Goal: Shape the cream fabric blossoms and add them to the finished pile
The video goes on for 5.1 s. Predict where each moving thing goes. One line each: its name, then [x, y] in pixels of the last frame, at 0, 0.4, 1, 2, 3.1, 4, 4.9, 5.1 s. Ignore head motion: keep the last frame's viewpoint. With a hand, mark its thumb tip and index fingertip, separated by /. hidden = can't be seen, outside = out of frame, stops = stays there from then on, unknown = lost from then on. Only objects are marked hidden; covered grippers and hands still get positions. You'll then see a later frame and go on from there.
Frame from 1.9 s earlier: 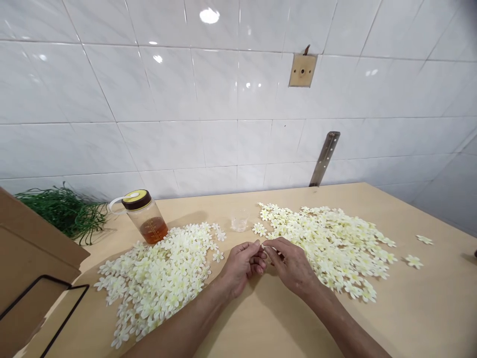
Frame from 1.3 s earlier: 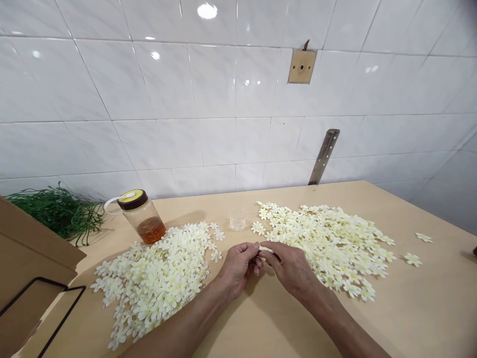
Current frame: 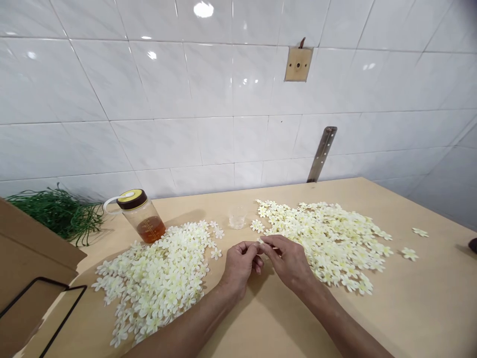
small stack of cream fabric blossoms: [260, 242] [263, 245] [264, 246] [259, 249] [262, 249] [259, 246] [262, 253] [264, 252]
cream fabric blossom: hidden hidden hidden hidden hidden [267, 239] [252, 243] [227, 254]
left hand: [261, 244]/[262, 252] [265, 247]/[266, 250] [259, 240]/[263, 252] [259, 238]/[260, 249] [264, 245]/[258, 246] [257, 249]/[256, 244] [265, 250]/[263, 250] [264, 250]/[262, 247]
right hand: [266, 245]/[260, 241] [269, 240]/[267, 239] [265, 247]/[262, 246] [262, 249]/[259, 252] [267, 244]/[264, 253] [269, 238]/[273, 247] [265, 244]/[261, 241] [267, 244]/[265, 242]

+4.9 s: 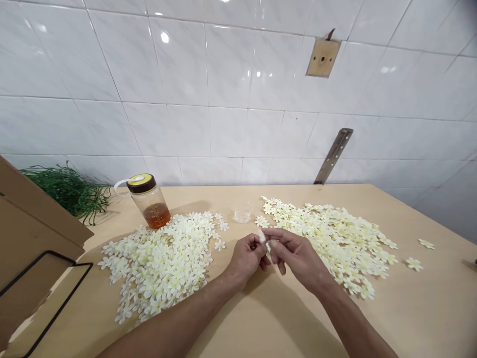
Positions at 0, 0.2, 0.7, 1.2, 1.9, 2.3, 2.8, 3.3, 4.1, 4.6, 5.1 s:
small stack of cream fabric blossoms: [268, 248] [269, 247] [266, 244] [266, 245] [266, 244] [266, 241] [272, 255] [267, 244] [266, 246] [245, 253] [245, 253]
cream fabric blossom: [262, 237] [234, 245] [226, 249] [226, 249] [226, 249] [226, 249] [226, 249] [226, 249] [226, 249] hidden hidden
cream fabric blossom: hidden hidden hidden hidden hidden [273, 237] [238, 256] [220, 262] [220, 262] hidden hidden
left hand: [272, 246]/[269, 245] [270, 245]/[267, 243] [269, 241]/[267, 242] [267, 239]/[266, 241] [267, 238]/[265, 241] [267, 240]/[263, 238] [273, 247]/[271, 251] [268, 241]/[266, 242] [267, 246]/[265, 243] [250, 255]/[248, 253] [245, 253]/[244, 250]
right hand: [274, 239]/[268, 236] [275, 240]/[271, 237] [272, 244]/[270, 251] [270, 243]/[267, 246] [271, 240]/[268, 248] [276, 234]/[275, 244] [271, 243]/[265, 236] [272, 245]/[269, 250] [271, 243]/[268, 253] [254, 252]/[249, 259] [250, 248]/[248, 258]

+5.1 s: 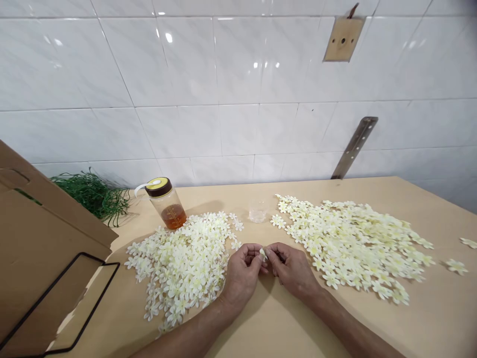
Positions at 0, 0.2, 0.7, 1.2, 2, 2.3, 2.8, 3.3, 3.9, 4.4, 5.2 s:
left hand: [264, 255]/[262, 252] [263, 256]/[263, 253] [261, 256]/[263, 249] [255, 249]/[253, 243] [258, 251]/[257, 248] [264, 259]/[264, 255] [261, 257]/[261, 252] stops
right hand: [269, 250]/[266, 260] [270, 250]/[268, 262] [274, 245]/[273, 257] [275, 242]/[274, 253] [274, 235]/[275, 247] [271, 237]/[267, 238] [268, 256]/[264, 254] [268, 255]/[263, 257] [267, 254]/[263, 257] [267, 253]/[264, 259] [269, 250]/[269, 261]

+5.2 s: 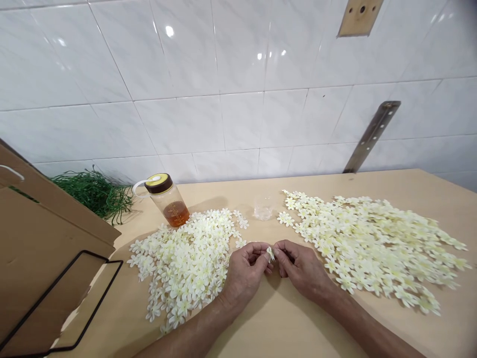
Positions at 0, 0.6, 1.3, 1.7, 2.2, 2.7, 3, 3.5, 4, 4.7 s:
cream fabric blossom: hidden hidden hidden hidden hidden [281, 240] [258, 241] stops
left hand: [270, 255]/[270, 251] [264, 254]/[267, 251] [273, 255]/[270, 253] [272, 253]/[271, 257] [270, 254]/[271, 258] [266, 248]/[267, 252] [267, 248]/[268, 252] [269, 253]/[271, 255] [268, 253]/[267, 254] [260, 252]/[263, 250]
right hand: [276, 250]/[276, 262] [277, 249]/[277, 259] [277, 248]/[277, 258] [277, 249]/[276, 261] [278, 248]/[278, 258] [286, 237]/[286, 250] [275, 243]/[271, 243] [273, 249]/[274, 252] [279, 241]/[277, 239] [275, 249]/[270, 245]

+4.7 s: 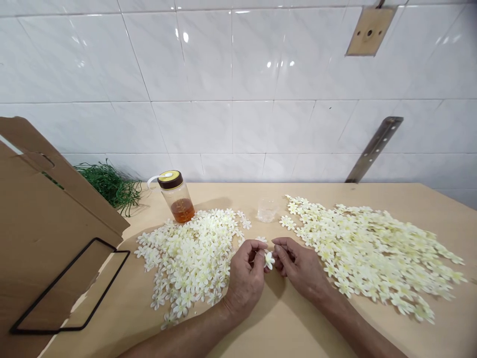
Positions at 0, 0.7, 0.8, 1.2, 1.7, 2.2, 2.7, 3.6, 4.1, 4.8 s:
small stack of cream fabric blossoms: [269, 260] [267, 255] [267, 254] [270, 255] [270, 255] [271, 255] [268, 253] [266, 248] [270, 255] [272, 255]
left hand: [264, 250]/[266, 248] [265, 248]/[262, 248] [266, 248]/[264, 249] [270, 251]/[265, 250] [272, 252]/[267, 251] [271, 251]/[269, 253] [267, 254]/[265, 249] [265, 251]/[262, 244] [269, 254]/[267, 250] [272, 254]/[269, 252]
right hand: [277, 248]/[272, 245] [271, 259]/[267, 258] [272, 258]/[268, 260] [275, 256]/[271, 261] [276, 254]/[272, 262] [277, 253]/[276, 262] [280, 246]/[278, 259] [282, 273]/[270, 257] [276, 258]/[273, 261] [280, 258]/[276, 263]

